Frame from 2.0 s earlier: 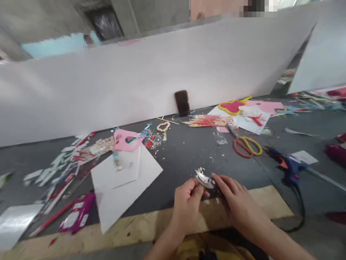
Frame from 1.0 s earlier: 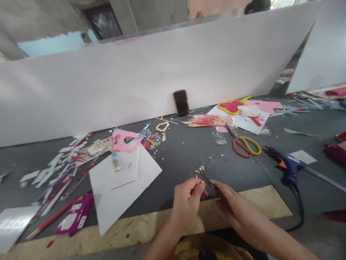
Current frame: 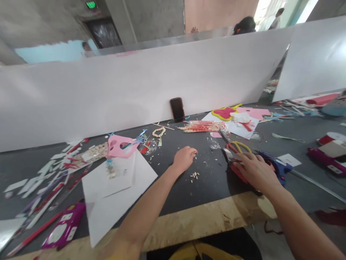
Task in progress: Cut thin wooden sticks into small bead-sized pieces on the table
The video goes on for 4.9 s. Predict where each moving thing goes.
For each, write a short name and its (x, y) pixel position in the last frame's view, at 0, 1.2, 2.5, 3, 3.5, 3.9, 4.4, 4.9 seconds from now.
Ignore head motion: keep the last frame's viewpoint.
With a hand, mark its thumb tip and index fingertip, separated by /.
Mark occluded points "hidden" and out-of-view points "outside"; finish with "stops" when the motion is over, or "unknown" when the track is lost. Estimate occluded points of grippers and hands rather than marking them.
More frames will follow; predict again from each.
red-handled pruning shears: (239, 163) (232, 168) (232, 168) (232, 168) (232, 168) (231, 165) (209, 177) (199, 184)
short thin wooden stick piece: hidden (186, 177) (187, 179) (186, 179) (185, 179) (179, 180) (190, 183) (187, 179)
left hand: (193, 155)/(198, 155) (195, 177)/(195, 175) (186, 183)/(189, 178) (181, 180)/(183, 175) (183, 180)/(186, 179) (182, 181)/(184, 181) (192, 183)/(194, 186) (188, 181)/(191, 184)
right hand: (235, 162)/(235, 158) (198, 175)/(194, 176) (210, 162)/(208, 163) (217, 167)/(216, 171) unknown

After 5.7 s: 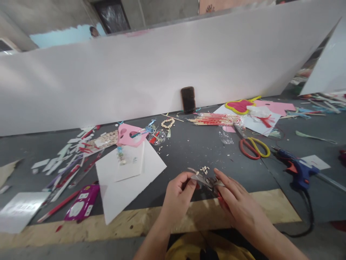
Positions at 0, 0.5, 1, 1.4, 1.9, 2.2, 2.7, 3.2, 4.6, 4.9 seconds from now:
red-handled pruning shears: (216, 187) (216, 191) (219, 197) (218, 197) (218, 197) (218, 198) (218, 199) (217, 197) (248, 167) (255, 170)
left hand: (195, 178)/(200, 182) (198, 180)/(203, 184) (200, 186)/(209, 187) (201, 184)/(207, 186) (200, 184)/(207, 183) (198, 186)/(208, 184) (202, 185)/(209, 186) (200, 184)/(208, 185) (193, 155)/(193, 161) (190, 136)/(189, 136)
right hand: (222, 193)/(215, 191) (222, 197)/(214, 181) (221, 205)/(209, 180) (222, 204)/(212, 182) (223, 202)/(210, 178) (222, 203)/(210, 179) (222, 205)/(209, 181) (221, 202)/(210, 179) (248, 163)/(247, 158) (239, 173)/(232, 167)

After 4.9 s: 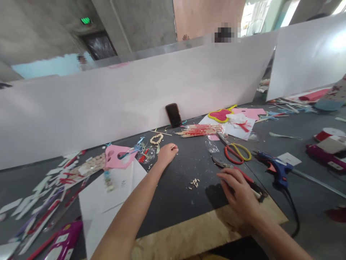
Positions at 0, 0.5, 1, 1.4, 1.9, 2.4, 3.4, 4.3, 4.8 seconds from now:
left hand: (178, 149)/(177, 149) (166, 139)/(164, 137) (175, 142)/(174, 139) (186, 137)/(184, 134) (185, 129)/(183, 127) (185, 137)/(183, 135) (186, 182)/(188, 184) (182, 190)/(185, 194) (179, 197)/(185, 198)
right hand: (224, 180)/(218, 175) (224, 181)/(218, 179) (221, 182)/(215, 180) (220, 181)/(214, 181) (220, 181)/(214, 181) (219, 181)/(214, 181) (219, 183)/(213, 183) (229, 180)/(224, 175) unknown

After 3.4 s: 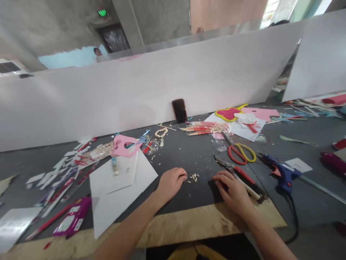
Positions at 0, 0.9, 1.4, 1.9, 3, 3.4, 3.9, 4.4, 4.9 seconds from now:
red-handled pruning shears: (240, 174) (240, 174) hidden hidden (207, 184) (205, 187) (207, 189) stops
left hand: (187, 176)/(188, 178) (181, 183)/(184, 187) (178, 189)/(183, 190) (177, 187)/(181, 190) (181, 182)/(185, 186) (185, 183)/(187, 191) (186, 184)/(188, 192) (188, 187)/(191, 192) (188, 186)/(191, 195)
right hand: (219, 181)/(213, 180) (229, 179)/(225, 174) unknown

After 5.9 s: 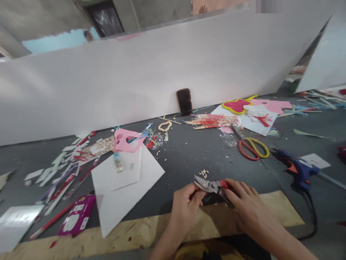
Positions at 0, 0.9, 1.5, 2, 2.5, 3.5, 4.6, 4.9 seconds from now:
red-handled pruning shears: (221, 188) (221, 190) (220, 192) (222, 186) (228, 177) (226, 183) (221, 187) (222, 187)
left hand: (204, 188)/(209, 192) (203, 188)/(210, 196) (203, 188)/(211, 192) (205, 184)/(211, 192) (199, 180)/(204, 184) (200, 183)/(204, 187) (204, 184)/(209, 193) (205, 184)/(209, 194)
right hand: (242, 204)/(221, 191) (242, 208)/(219, 191) (241, 208)/(218, 194) (241, 200)/(222, 188) (244, 192)/(228, 179) (242, 200)/(225, 187) (239, 199)/(221, 190) (239, 203)/(223, 193)

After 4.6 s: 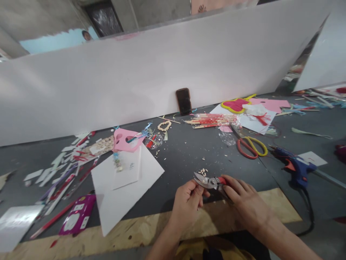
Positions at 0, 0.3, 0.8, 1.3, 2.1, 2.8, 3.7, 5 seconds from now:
red-handled pruning shears: (220, 185) (221, 185) (221, 186) (220, 188) (221, 186) (220, 189) (239, 162) (240, 163)
left hand: (203, 182)/(208, 190) (204, 182)/(208, 192) (205, 184)/(210, 194) (206, 187)/(212, 196) (204, 184)/(209, 195) (204, 185)/(209, 193) (191, 149)/(192, 151) (207, 166)/(209, 169)
right hand: (237, 197)/(220, 188) (238, 200)/(222, 191) (240, 199)/(222, 188) (242, 202)/(220, 188) (241, 201)/(221, 186) (243, 210)/(219, 191) (241, 171)/(240, 166) (242, 171)/(241, 168)

